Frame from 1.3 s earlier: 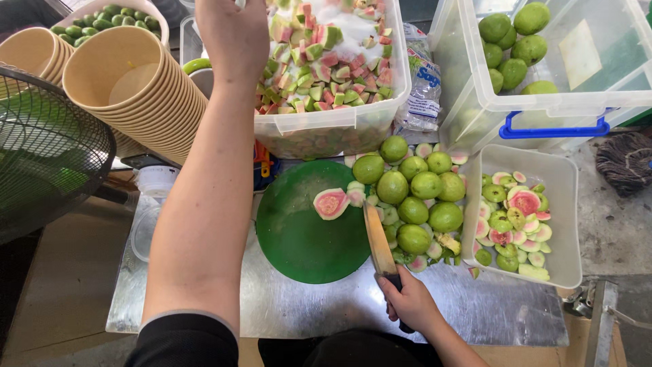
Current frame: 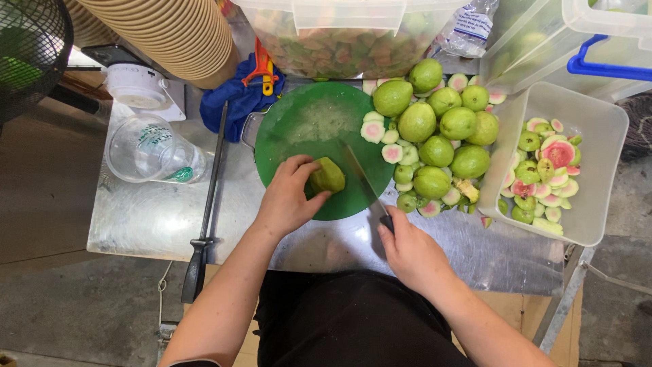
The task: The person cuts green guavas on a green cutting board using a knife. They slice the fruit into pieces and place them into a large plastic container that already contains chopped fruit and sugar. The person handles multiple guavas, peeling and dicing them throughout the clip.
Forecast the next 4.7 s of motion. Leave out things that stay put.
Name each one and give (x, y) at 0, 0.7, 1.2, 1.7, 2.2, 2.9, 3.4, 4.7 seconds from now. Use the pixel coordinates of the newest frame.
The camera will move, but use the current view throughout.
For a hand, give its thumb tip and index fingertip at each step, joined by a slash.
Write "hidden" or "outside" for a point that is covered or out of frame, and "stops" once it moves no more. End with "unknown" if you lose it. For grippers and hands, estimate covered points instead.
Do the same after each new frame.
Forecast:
black-handled kitchen knife: (373, 199) (363, 204) (332, 171) (346, 204) (328, 181) (336, 202) (326, 187) (370, 184)
green guava half: (326, 176) (324, 176) (324, 175) (325, 174) (323, 172) (324, 172) (325, 173) (307, 182)
left hand: (322, 192)/(315, 169) (323, 194)/(317, 174) (322, 193)/(316, 173) (317, 192)/(313, 174) (316, 192)/(312, 175) (312, 191)/(311, 184) (312, 192)/(310, 184) (313, 201)/(297, 167)
right hand: (381, 228)/(388, 209) (372, 228)/(385, 223) (341, 200)/(355, 197) (356, 235)/(366, 226) (335, 206)/(347, 204) (343, 231)/(355, 222) (332, 214)/(345, 211) (372, 215)/(378, 207)

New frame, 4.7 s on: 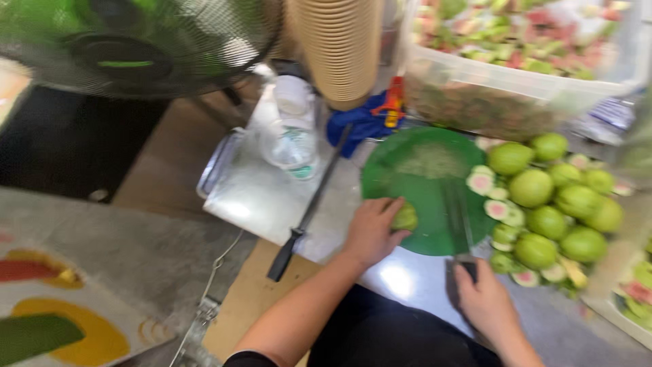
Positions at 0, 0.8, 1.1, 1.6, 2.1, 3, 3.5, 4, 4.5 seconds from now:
black-handled kitchen knife: (464, 240) (478, 220) (501, 206) (546, 213) (600, 221) (471, 258) (462, 264) (454, 234) (446, 213)
green guava half: (402, 216) (420, 218) (415, 218) (418, 218) (418, 220) (438, 222) stops
left hand: (406, 235)/(402, 199) (412, 243)/(411, 213) (409, 238)/(408, 210) (411, 233)/(408, 210) (417, 241)/(417, 210) (433, 239)/(438, 214) (434, 236)/(434, 215) (428, 236)/(430, 214) (425, 236)/(427, 217)
right hand: (458, 270)/(465, 265) (469, 244)/(477, 239) (490, 243)/(504, 228) (539, 232)/(549, 224) (562, 243)/(573, 233) (475, 289)/(484, 278) (465, 293)/(478, 289) (453, 258)/(465, 261) (446, 239)/(459, 242)

